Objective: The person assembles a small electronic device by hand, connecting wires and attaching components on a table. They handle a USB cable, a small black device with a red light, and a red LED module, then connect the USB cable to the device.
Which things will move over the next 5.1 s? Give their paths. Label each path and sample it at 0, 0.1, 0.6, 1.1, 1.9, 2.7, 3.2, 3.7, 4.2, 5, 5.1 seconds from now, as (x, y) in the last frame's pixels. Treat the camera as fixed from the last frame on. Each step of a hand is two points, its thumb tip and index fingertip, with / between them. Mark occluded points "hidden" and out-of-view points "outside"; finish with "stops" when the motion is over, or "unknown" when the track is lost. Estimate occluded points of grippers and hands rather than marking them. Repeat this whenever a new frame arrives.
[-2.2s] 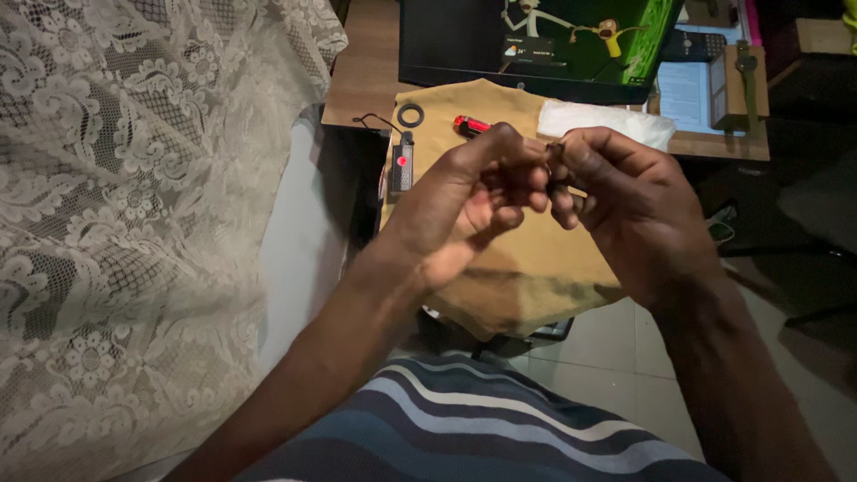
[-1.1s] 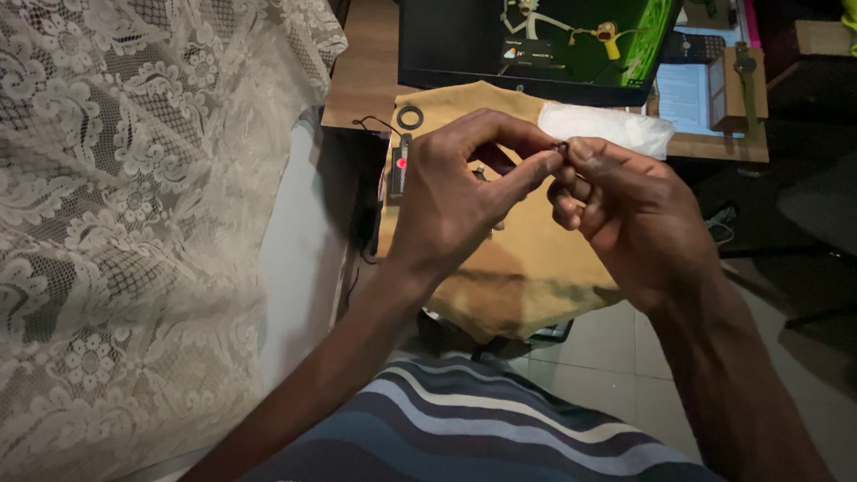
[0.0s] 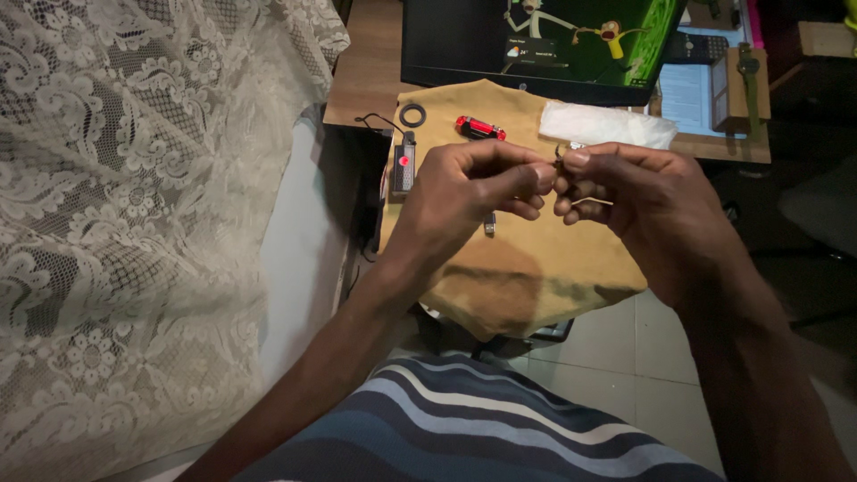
small thin black wire piece: (556, 166) (556, 166) (555, 165) (555, 164) (551, 176) (545, 181) (548, 190) (546, 166) (549, 145) stops
left hand: (540, 172)/(545, 174) (543, 175)/(544, 178) (546, 163)/(543, 183) (543, 170)/(546, 171) (538, 180)/(533, 194) (542, 188)/(543, 192) (546, 192)/(547, 199) (542, 170)/(534, 171) (543, 151)/(532, 162) stops
right hand: (581, 157)/(561, 173) (582, 158)/(561, 175) (576, 161)/(555, 184) (583, 156)/(560, 178) (565, 174)/(550, 188) (563, 184)/(552, 190) (555, 180)/(550, 186) (552, 168)/(548, 176) (558, 181)/(551, 174) stops

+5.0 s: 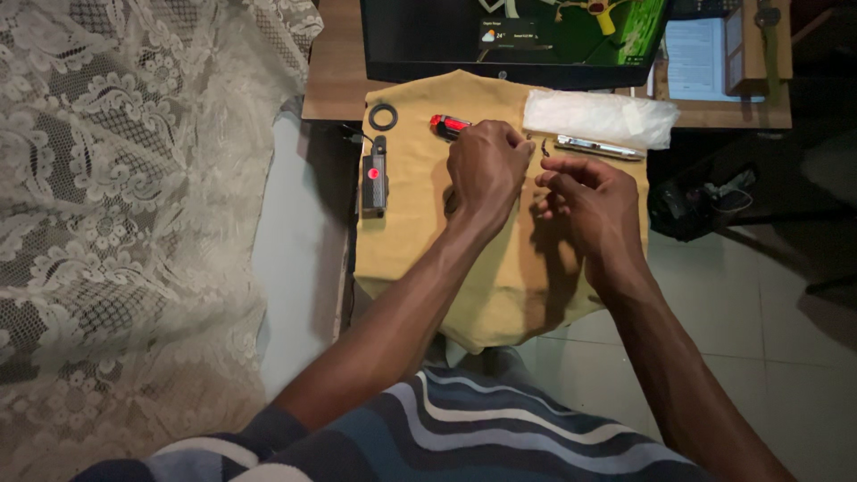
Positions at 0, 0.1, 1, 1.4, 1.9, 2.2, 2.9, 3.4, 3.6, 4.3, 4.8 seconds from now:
left hand: (528, 144)/(522, 147) (527, 146)/(521, 151) (527, 143)/(522, 151) (530, 135)/(521, 146) (526, 142)/(523, 152) (498, 132)/(500, 130) (440, 137)/(446, 104) (458, 164)/(453, 160) (461, 167)/(456, 167) (463, 136)/(466, 104) (460, 132)/(476, 103)
right hand: (548, 176)/(542, 167) (549, 176)/(543, 167) (549, 176)/(543, 164) (549, 176)/(544, 164) (550, 176)/(543, 166) (551, 178)/(546, 166) (547, 180)/(540, 167) (539, 178)/(530, 167) (535, 176)/(526, 166) (523, 180)/(514, 170) (528, 179)/(521, 171)

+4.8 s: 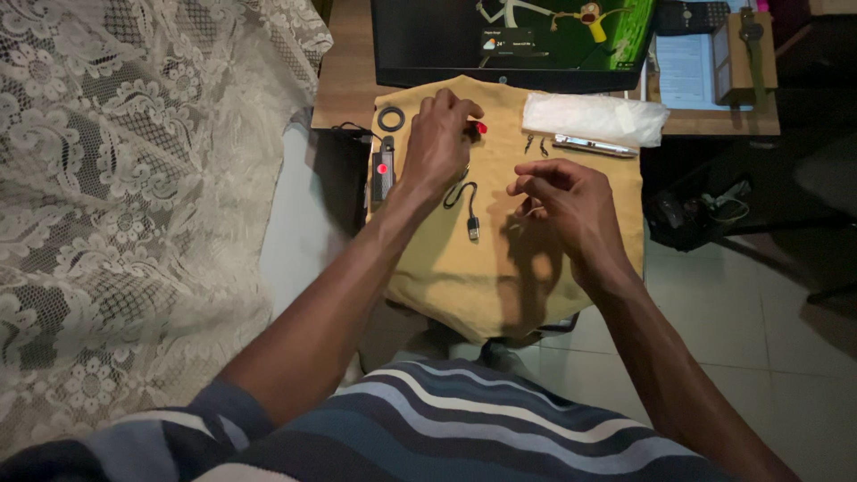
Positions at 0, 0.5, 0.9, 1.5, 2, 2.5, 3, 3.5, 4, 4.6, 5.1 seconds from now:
red and black LED light module: (470, 129) (504, 129) (511, 162) (508, 174) (499, 156) (503, 154) (507, 171) (516, 187) (503, 215) (506, 242) (499, 257)
left hand: (463, 140)/(477, 113) (492, 109)/(503, 101) (484, 144)/(515, 138) (482, 152)/(512, 131) (474, 150)/(482, 111) (480, 158)/(490, 119) (507, 162)/(507, 137) (519, 180)/(502, 166) (514, 172)/(498, 161) (508, 199)/(497, 189) (517, 217)/(508, 198)
right hand: (526, 179)/(519, 173) (540, 164)/(534, 155) (553, 171)/(545, 157) (555, 186)/(550, 165) (534, 204)/(543, 150) (536, 195)/(549, 145) (536, 195)/(532, 159) (559, 198)/(535, 173) (567, 201)/(520, 179) (561, 216)/(516, 182) (548, 235)/(510, 190)

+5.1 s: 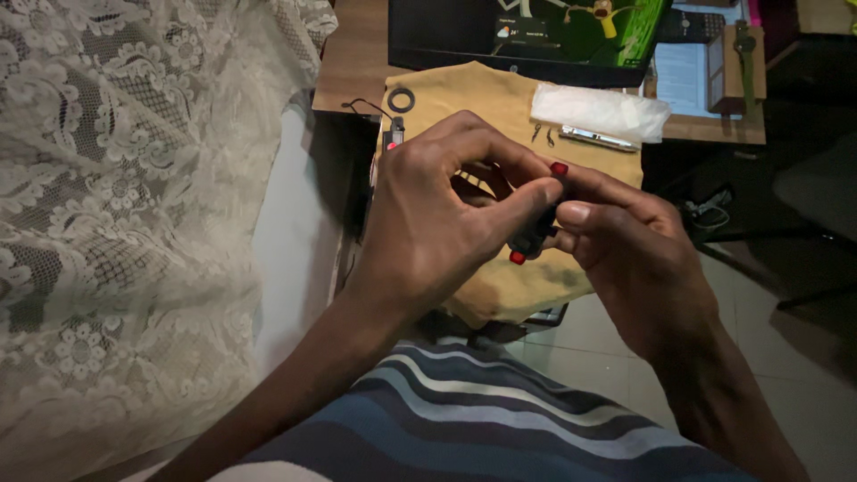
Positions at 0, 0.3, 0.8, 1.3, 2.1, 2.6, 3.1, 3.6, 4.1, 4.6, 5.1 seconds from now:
red and black LED light module: (538, 217) (537, 214) (522, 191) (504, 163) (504, 165) (501, 173) (503, 178) (513, 170) (530, 170) stops
left hand: (547, 188)/(538, 170) (550, 184)/(538, 165) (534, 157)/(520, 142) (516, 121)/(505, 112) (504, 130)/(497, 120) (512, 142)/(501, 128) (505, 137)/(501, 131) (506, 140)/(494, 137) (514, 137)/(501, 132) (525, 145)/(512, 132) (515, 140)/(504, 126)
right hand: (572, 209)/(532, 169) (575, 206)/(537, 170) (550, 179)/(524, 153) (523, 151)/(511, 109) (527, 164)/(515, 126) (523, 170)/(506, 140) (525, 168)/(512, 143) (539, 154)/(514, 137) (556, 149)/(522, 134) (553, 142)/(524, 130) (551, 143)/(522, 131)

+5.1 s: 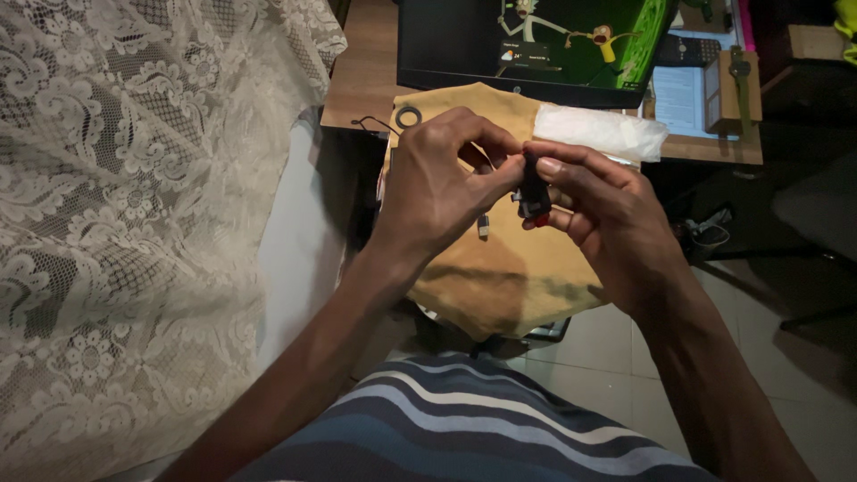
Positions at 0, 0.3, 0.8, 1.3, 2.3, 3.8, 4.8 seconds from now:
red and black LED light module: (533, 187) (530, 191) (525, 191) (526, 189) (534, 185) (549, 190) (584, 172)
left hand: (521, 161)/(510, 147) (526, 157)/(510, 155) (520, 156)/(504, 157) (515, 161)/(505, 158) (520, 161)/(503, 155) (525, 175)/(510, 170) (530, 161)/(536, 149)
right hand: (555, 165)/(527, 151) (551, 168)/(527, 153) (545, 172)/(525, 152) (541, 174)/(528, 153) (557, 165)/(530, 149) (557, 165)/(535, 166) (601, 135)/(567, 179)

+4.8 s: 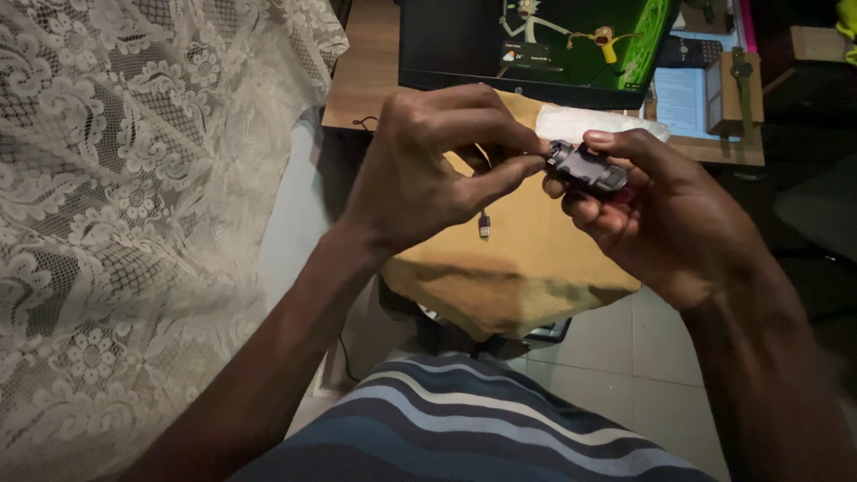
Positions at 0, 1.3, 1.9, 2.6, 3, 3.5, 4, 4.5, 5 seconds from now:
red and black LED light module: (585, 170) (565, 168) (566, 165) (548, 172) (524, 198) (479, 198) (472, 187) (471, 189) (476, 183)
short black USB cable: (483, 212) (483, 212) (483, 212) (483, 212) (483, 212) (483, 212) (483, 212) (487, 190) (490, 167)
left hand: (531, 159)/(537, 146) (529, 141)/(526, 138) (519, 137)/(527, 151) (506, 157)/(540, 162) (492, 184)/(524, 193) (447, 185)/(474, 186) (437, 173)/(463, 172) (436, 178)/(465, 173) (440, 172)/(470, 176)
right hand: (602, 133)/(568, 177) (589, 138)/(547, 144) (598, 135)/(552, 137) (581, 153)/(553, 160) (546, 182)/(542, 182) (556, 184)/(552, 189) (487, 170)/(507, 174) (482, 166)/(492, 169) (492, 138)/(502, 135)

